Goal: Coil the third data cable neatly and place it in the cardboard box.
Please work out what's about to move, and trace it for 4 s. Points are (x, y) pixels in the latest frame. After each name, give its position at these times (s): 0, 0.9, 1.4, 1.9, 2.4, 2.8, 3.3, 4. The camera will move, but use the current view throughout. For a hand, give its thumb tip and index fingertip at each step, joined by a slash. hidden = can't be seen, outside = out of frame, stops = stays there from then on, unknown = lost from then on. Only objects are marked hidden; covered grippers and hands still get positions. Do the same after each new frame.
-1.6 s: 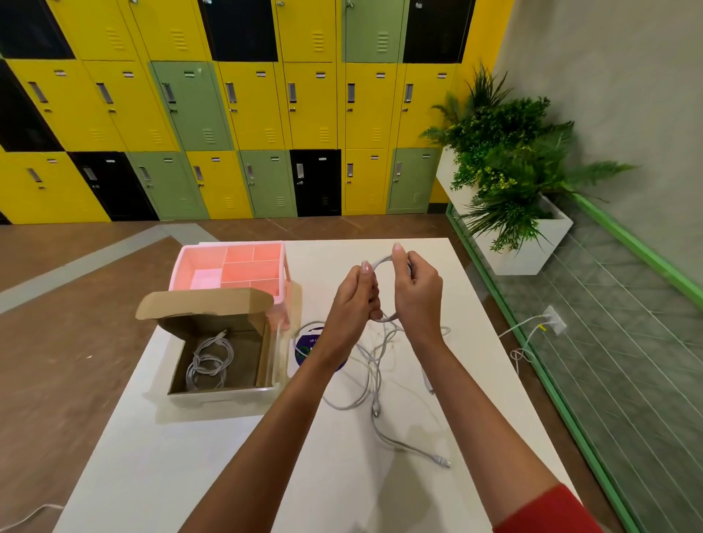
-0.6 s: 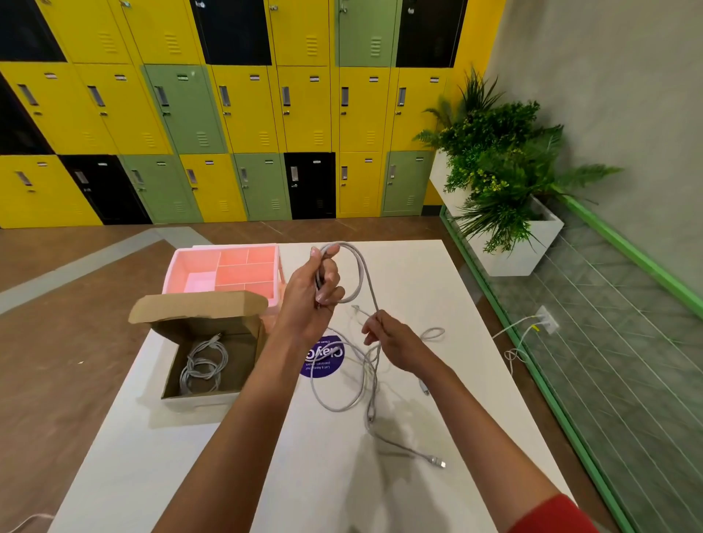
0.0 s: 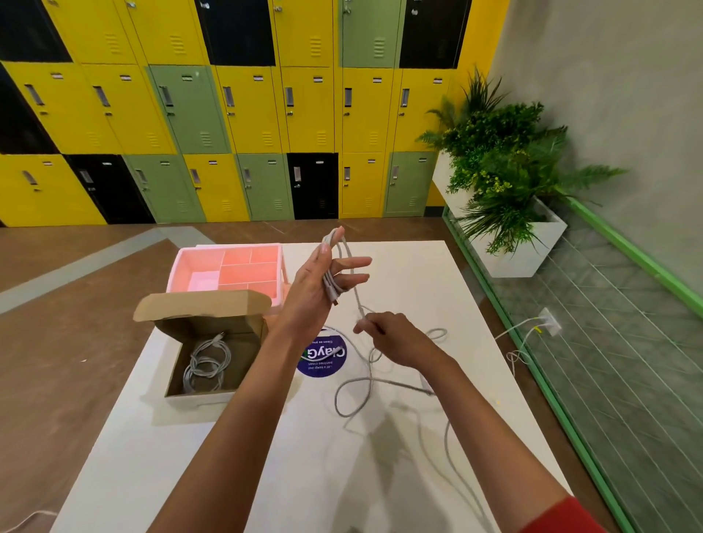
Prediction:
grey data cable: (351, 295) (358, 307) (385, 301) (370, 289) (371, 314) (361, 300) (362, 294) (390, 310)
left hand: (327, 244)/(345, 230) (343, 275)/(350, 261) (332, 244)/(344, 231) (335, 252)/(350, 249) (352, 279)/(354, 299) (340, 265)/(332, 283) (338, 263)/(338, 285) (366, 268)/(356, 301)
right hand: (363, 317)/(357, 331) (374, 333)/(376, 335) (397, 370)/(397, 366) (389, 279)/(365, 299) (376, 250)/(393, 257) (375, 264)/(358, 300) (375, 262)/(371, 289) (408, 252)/(399, 268)

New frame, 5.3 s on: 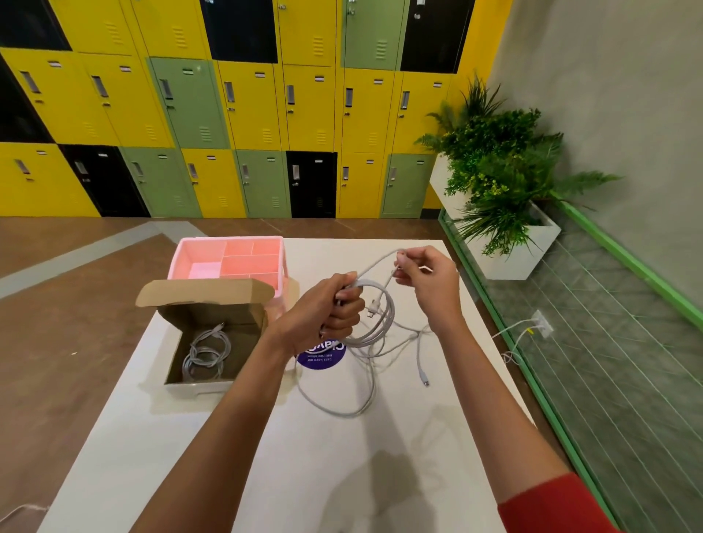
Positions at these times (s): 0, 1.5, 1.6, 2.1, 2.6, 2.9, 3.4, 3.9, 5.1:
grey data cable: (373, 311) (335, 300) (333, 297) (323, 294) (327, 302) (345, 305) (351, 305) (354, 301) (325, 294)
left hand: (357, 278)/(340, 299) (320, 265)/(316, 296) (318, 264)/(315, 293) (308, 259)/(306, 289) (309, 266)/(314, 295) (334, 276)/(336, 298) (340, 272)/(337, 301) (346, 269)/(335, 296) (321, 266)/(318, 287)
right hand: (402, 256)/(400, 257) (345, 307)/(335, 294) (346, 306)/(346, 285) (343, 294)/(324, 300) (354, 246)/(337, 253) (386, 235)/(370, 240) (394, 255)/(380, 254) (391, 255)/(378, 248) (346, 322)/(349, 303)

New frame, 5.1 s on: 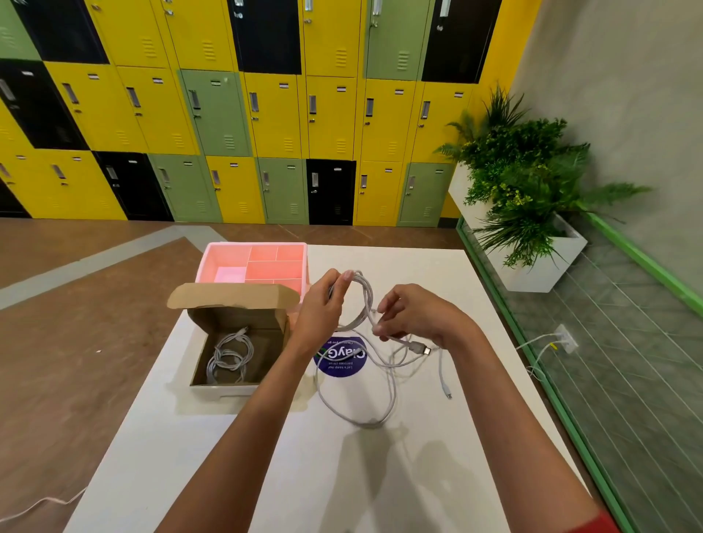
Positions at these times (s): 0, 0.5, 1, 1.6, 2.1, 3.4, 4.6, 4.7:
grey data cable: (354, 302) (346, 306) (360, 303) (365, 297) (370, 295) (364, 293) (356, 305) (356, 303)
left hand: (350, 273)/(346, 295) (335, 278)/(335, 298) (342, 283)/(358, 282) (372, 276)/(374, 271) (380, 276)/(374, 271) (366, 271)/(357, 267) (368, 280)/(363, 274) (364, 277)/(358, 271)
right hand: (374, 331)/(378, 312) (382, 310)/(371, 314) (398, 278)/(392, 288) (416, 262)/(405, 258) (407, 261)/(396, 253) (366, 314)/(387, 292) (379, 320)/(368, 284) (373, 316)/(367, 281)

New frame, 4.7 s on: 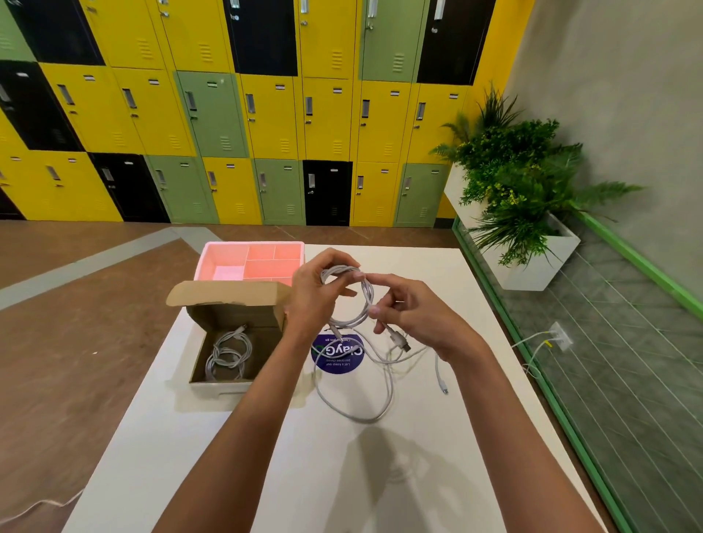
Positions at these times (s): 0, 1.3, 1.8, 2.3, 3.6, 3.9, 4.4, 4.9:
grey data cable: (354, 298) (364, 306) (380, 292) (384, 296) (379, 314) (366, 316) (357, 318) (338, 335)
left hand: (361, 272)/(355, 267) (374, 296)/(372, 280) (368, 305)/(369, 298) (370, 303)/(366, 294) (356, 292)/(374, 304) (345, 276)/(353, 291) (355, 297)/(344, 285) (331, 306)/(327, 304)
right hand: (370, 310)/(364, 277) (371, 319)/(377, 311) (383, 309)/(391, 306) (381, 318)/(387, 316) (385, 294)/(380, 286) (380, 304)/(377, 301) (371, 311)/(373, 313) (347, 335)/(351, 336)

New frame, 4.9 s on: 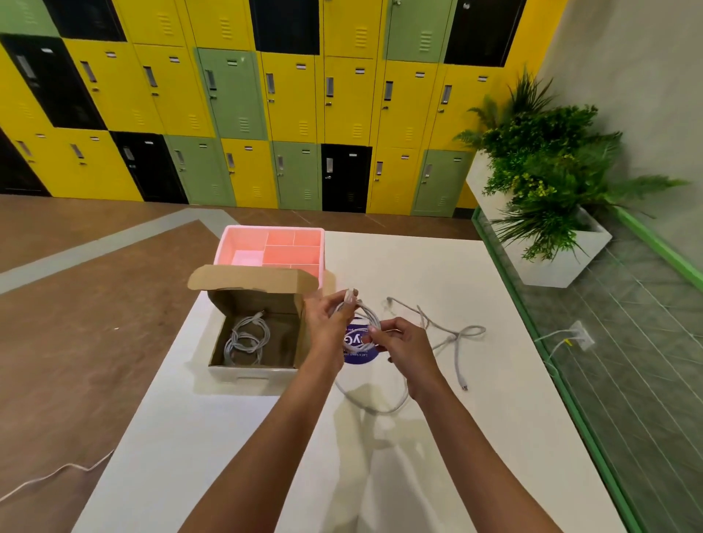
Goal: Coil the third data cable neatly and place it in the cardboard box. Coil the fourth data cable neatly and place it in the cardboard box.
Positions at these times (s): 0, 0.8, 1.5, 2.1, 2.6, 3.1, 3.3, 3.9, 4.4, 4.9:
grey data cable: (359, 326) (304, 356) (269, 346) (266, 340) (270, 349) stops
grey data cable: (448, 337) (448, 337) (448, 337) (448, 337) (440, 332) (433, 305) (436, 293) (471, 301) (482, 285) (468, 298)
grey data cable: (395, 408) (395, 408) (395, 408) (395, 408) (395, 408) (427, 361) (413, 360) (402, 388) stops
left hand: (353, 297)/(348, 294) (288, 351)/(289, 343) (248, 347)/(246, 337) (292, 336)/(292, 331) (348, 357)/(341, 322) (345, 316)/(346, 321) (331, 315)/(334, 319) (366, 342)/(361, 324) (425, 329)/(430, 299) (421, 294)/(425, 294)
right hand: (369, 327)/(373, 329) (317, 361)/(320, 358) (292, 340)/(285, 338) (338, 351)/(326, 350) (433, 359)/(417, 332) (445, 301)/(440, 286) (448, 289)/(450, 281) (474, 246)/(478, 244) (494, 228)/(499, 221) (472, 262)/(475, 254)

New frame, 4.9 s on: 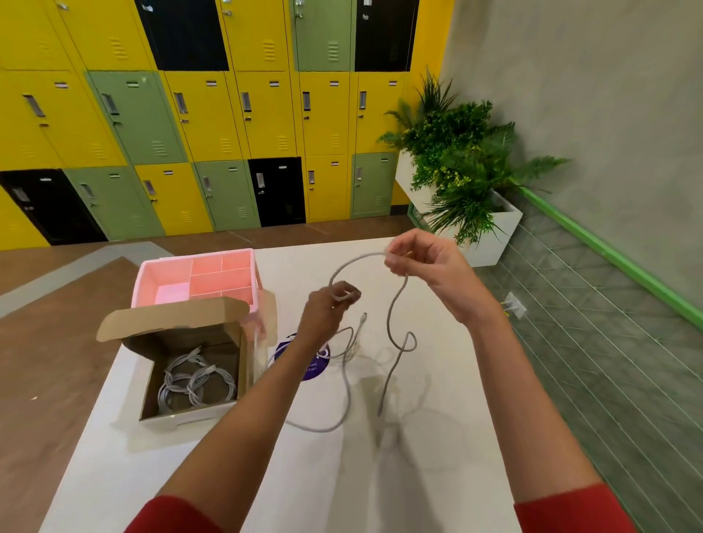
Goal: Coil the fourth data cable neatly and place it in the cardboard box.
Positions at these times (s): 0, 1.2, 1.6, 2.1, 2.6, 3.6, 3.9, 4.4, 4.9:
grey data cable: (399, 295) (383, 298) (361, 267) (325, 335) (361, 336) (354, 312) (348, 313) (330, 300) (311, 311)
left hand: (353, 299)/(358, 298) (333, 271)/(348, 293) (310, 247)/(338, 233) (303, 253)/(319, 239) (328, 284)/(350, 303) (320, 285)/(328, 304) (315, 290)/(320, 308) (296, 262)/(328, 262) (300, 261)/(312, 250)
right hand: (384, 263)/(385, 255) (390, 232)/(380, 242) (369, 264)/(364, 280) (327, 330)/(326, 345) (323, 281)/(335, 285) (335, 262)/(340, 275) (333, 261)/(336, 275) (340, 291)/(339, 311) (319, 323)/(322, 348)

